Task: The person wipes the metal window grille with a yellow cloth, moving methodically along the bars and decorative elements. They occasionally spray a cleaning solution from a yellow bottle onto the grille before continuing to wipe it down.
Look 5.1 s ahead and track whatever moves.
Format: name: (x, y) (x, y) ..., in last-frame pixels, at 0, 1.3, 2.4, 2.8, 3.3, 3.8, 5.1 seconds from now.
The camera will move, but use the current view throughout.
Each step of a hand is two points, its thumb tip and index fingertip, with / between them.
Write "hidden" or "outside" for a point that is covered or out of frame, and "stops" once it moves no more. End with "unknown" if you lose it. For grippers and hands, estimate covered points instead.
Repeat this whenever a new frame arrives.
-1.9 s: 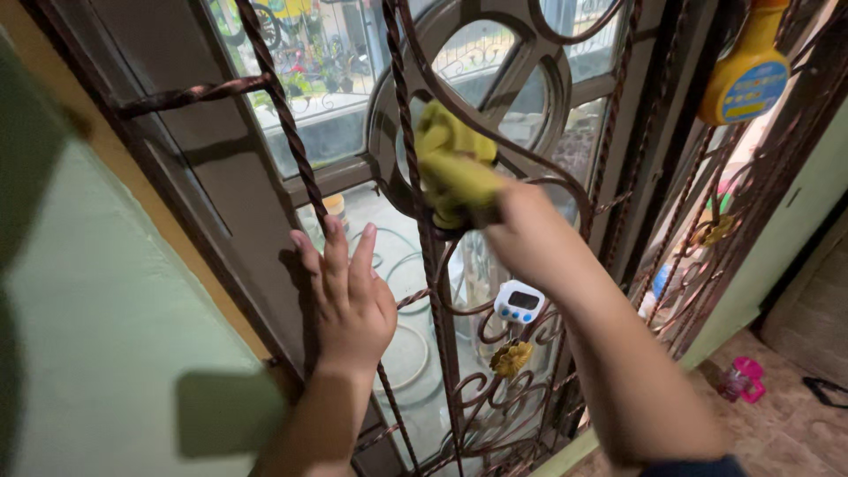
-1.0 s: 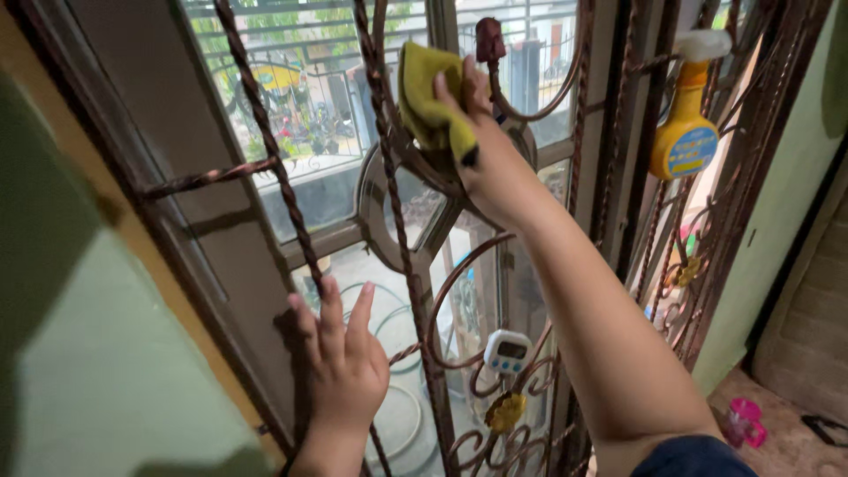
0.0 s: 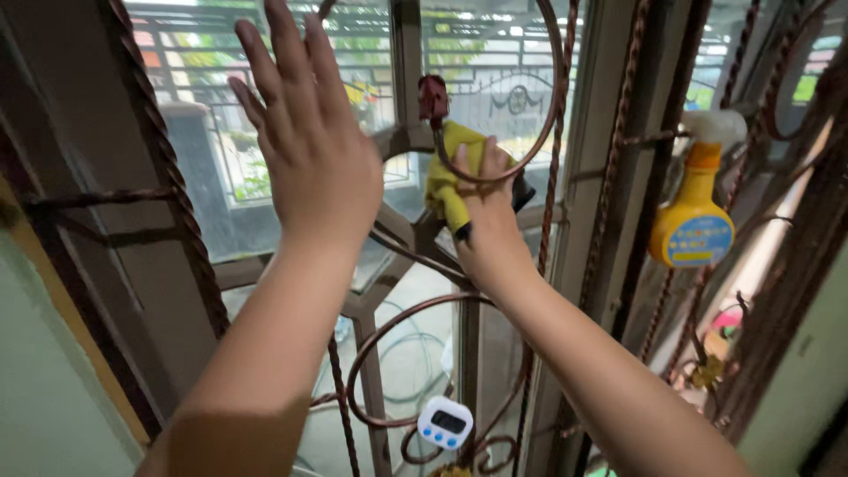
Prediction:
yellow cloth with black trim: (466, 175) (453, 21) (481, 94) (648, 345) (612, 424) (559, 368) (412, 161)
yellow spray bottle: (694, 209) (694, 209) (694, 209) (694, 209) (694, 209) (686, 192) (602, 125)
left hand: (339, 117)/(315, 31) (326, 102)/outside (337, 95)/(343, 9) (601, 342)/(559, 275) (563, 393)/(588, 394) (497, 349)/(523, 342) (353, 122)/(411, 119)
right hand: (459, 222)/(460, 154) (467, 67)/(446, 1) (519, 106)/(490, 73) (663, 309)/(634, 290) (722, 326)/(718, 291) (677, 158)/(688, 146) (464, 70)/(509, 90)

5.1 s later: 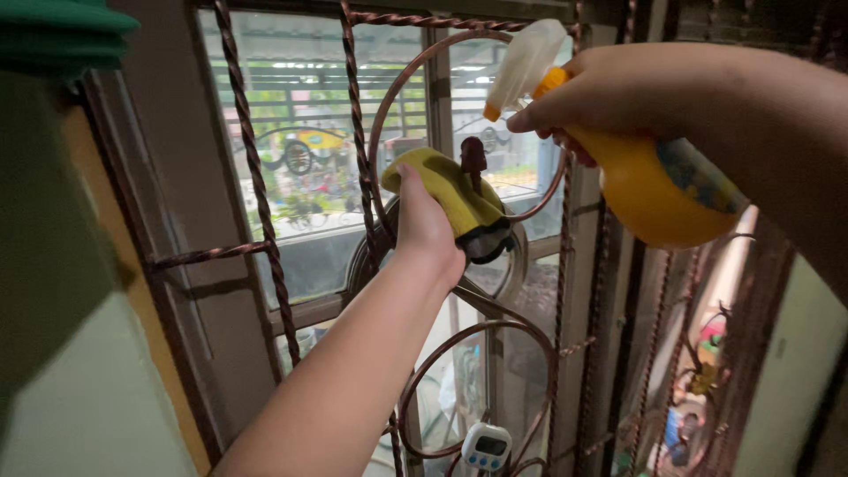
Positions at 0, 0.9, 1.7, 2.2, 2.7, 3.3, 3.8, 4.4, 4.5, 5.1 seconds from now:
yellow cloth with black trim: (453, 199) (487, 155) (503, 159) (511, 163) (480, 171) (478, 116) (490, 133) (494, 203) (490, 201) (517, 176)
yellow spray bottle: (636, 162) (763, 144) (706, 226) (730, 218) stops
left hand: (403, 168)/(448, 162) (500, 117)/(467, 112) (501, 103)/(481, 119) (504, 112)/(487, 125) (435, 163)/(421, 152) (514, 155)/(466, 133) (470, 74)/(473, 119) (586, 216)/(530, 208) (580, 197)/(527, 214) (523, 190)/(527, 165)
right hand: (513, 123)/(547, 136) (739, 30)/(745, 19) (680, 171)/(703, 148) (574, 32)/(555, 80) (574, 33)/(551, 78) (576, 41)/(559, 86) (581, 51)/(562, 87) (591, 39)/(568, 85) (583, 44)/(564, 85) (578, 176)/(585, 151)

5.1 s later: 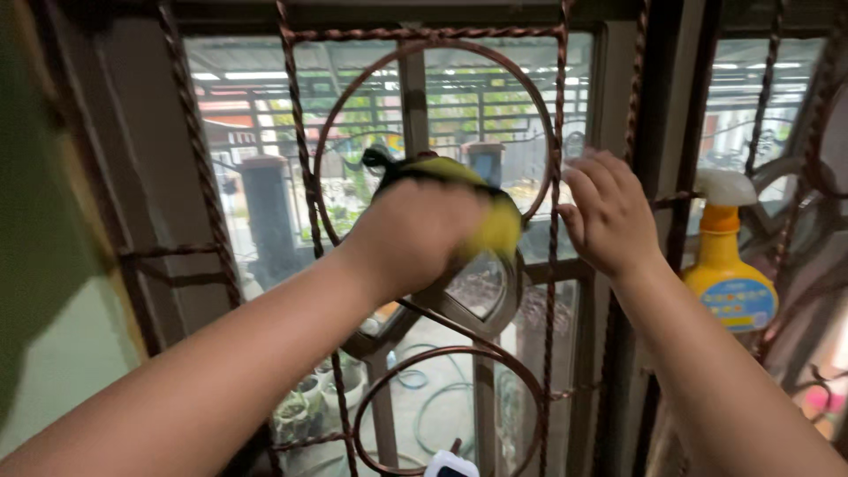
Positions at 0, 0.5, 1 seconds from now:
yellow cloth with black trim: (457, 201) outside (457, 47)
left hand: (460, 216)/(471, 190) outside (499, 127)/(521, 32)
right hand: (556, 204)/(567, 176) (561, 207)/(571, 183) (544, 217)/(549, 183)

